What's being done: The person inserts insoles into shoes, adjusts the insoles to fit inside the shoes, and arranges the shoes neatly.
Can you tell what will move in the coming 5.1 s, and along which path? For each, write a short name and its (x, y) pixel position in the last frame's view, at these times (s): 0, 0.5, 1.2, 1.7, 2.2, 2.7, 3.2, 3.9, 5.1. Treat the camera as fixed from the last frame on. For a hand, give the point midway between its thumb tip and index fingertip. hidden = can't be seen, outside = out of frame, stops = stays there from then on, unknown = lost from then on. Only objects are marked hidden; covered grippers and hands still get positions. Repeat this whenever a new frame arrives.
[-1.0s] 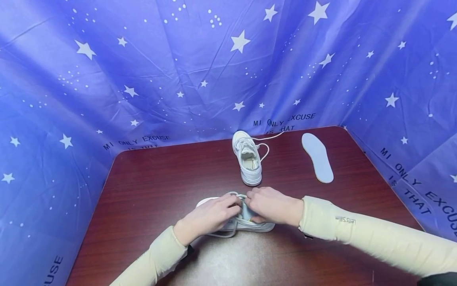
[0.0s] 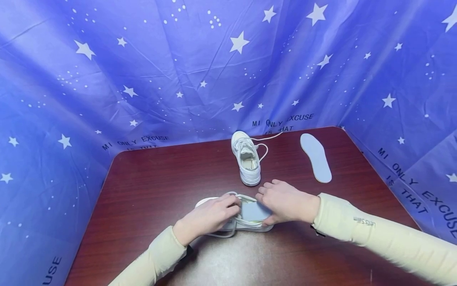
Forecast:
light gray insole: (252, 211) (251, 211) (249, 213) (247, 213) (247, 214) (247, 213) (248, 213) (248, 213) (241, 216)
right hand: (270, 215) (269, 212) (265, 213) (264, 213) (264, 212) (267, 220) (274, 228) (274, 231) (258, 228)

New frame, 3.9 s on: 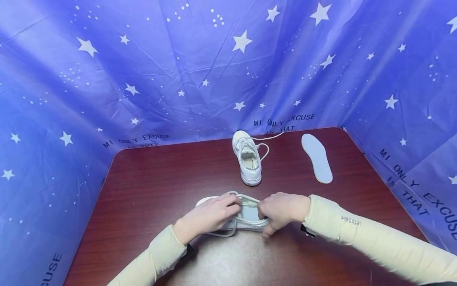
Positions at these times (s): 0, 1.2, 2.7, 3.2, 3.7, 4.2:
right hand: (275, 231) (259, 227) (264, 225) (266, 221) stops

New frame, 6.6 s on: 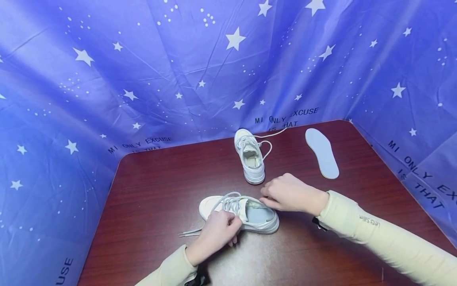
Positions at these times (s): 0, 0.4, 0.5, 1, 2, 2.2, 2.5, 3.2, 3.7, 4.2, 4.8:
white sneaker: (239, 213) (238, 214) (236, 213) (229, 196) (218, 171) (218, 168) (218, 165) stops
light gray insole: (258, 215) (246, 225) (242, 224) (234, 207) (221, 178) (220, 175) (221, 171) (220, 167) stops
left hand: (243, 228) (234, 220) (230, 216) (222, 197) (213, 166) (212, 162) (212, 158) (213, 155) (211, 156) (210, 163) (215, 179)
right hand: (273, 200) (274, 199) (274, 199) (275, 202) (274, 209) (274, 210) (274, 213) (273, 214) (274, 214) (271, 211) (267, 204)

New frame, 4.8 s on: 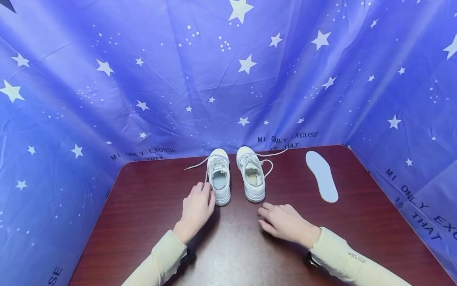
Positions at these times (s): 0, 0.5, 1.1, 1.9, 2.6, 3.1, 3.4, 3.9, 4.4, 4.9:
white sneaker: (251, 174) (251, 174) (251, 174) (251, 175) (251, 174) (254, 177) (257, 182) (261, 194) (268, 208) (267, 218)
left hand: (217, 192) (227, 206) (229, 219) (230, 222) (229, 223) (229, 224) (229, 223) (226, 221) (225, 219) (223, 217)
right hand: (268, 221) (269, 217) (272, 200) (267, 166) (266, 166) (267, 168) (270, 173) (275, 183) (282, 197) (283, 207)

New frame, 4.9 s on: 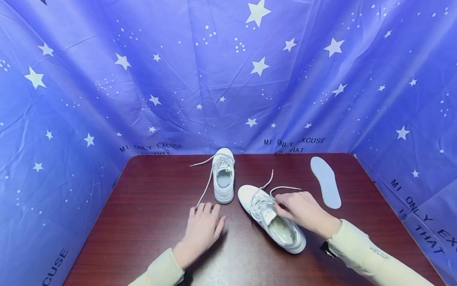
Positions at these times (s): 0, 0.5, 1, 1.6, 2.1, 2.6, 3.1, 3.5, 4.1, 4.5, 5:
white sneaker: (271, 218) (268, 227) (261, 236) (248, 245) (249, 243) stops
left hand: (227, 215) (226, 213) (225, 214) (225, 214) (228, 214) (233, 219) (242, 223) (254, 233) (261, 241) stops
right hand: (287, 209) (280, 217) (269, 224) (259, 232) (258, 229) (271, 216) (285, 212) (291, 210) (299, 212) (298, 213) (286, 227)

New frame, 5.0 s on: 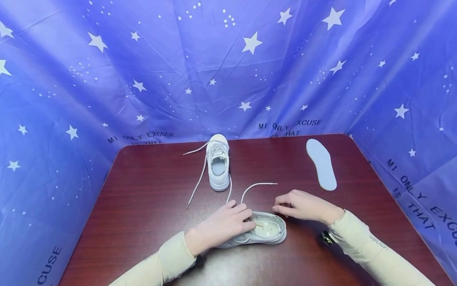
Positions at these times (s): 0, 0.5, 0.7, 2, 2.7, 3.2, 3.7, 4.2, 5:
white sneaker: (246, 230) (245, 228) (244, 227) (245, 225) (245, 226) (244, 225) (244, 224) (246, 223) (249, 219)
left hand: (255, 229) (252, 227) (250, 225) (251, 228) (248, 230) (247, 226) (250, 224) (248, 222) (250, 219)
right hand: (283, 214) (282, 218) (283, 218) (259, 211) (260, 210) (275, 217) (274, 216) (278, 213) (285, 204)

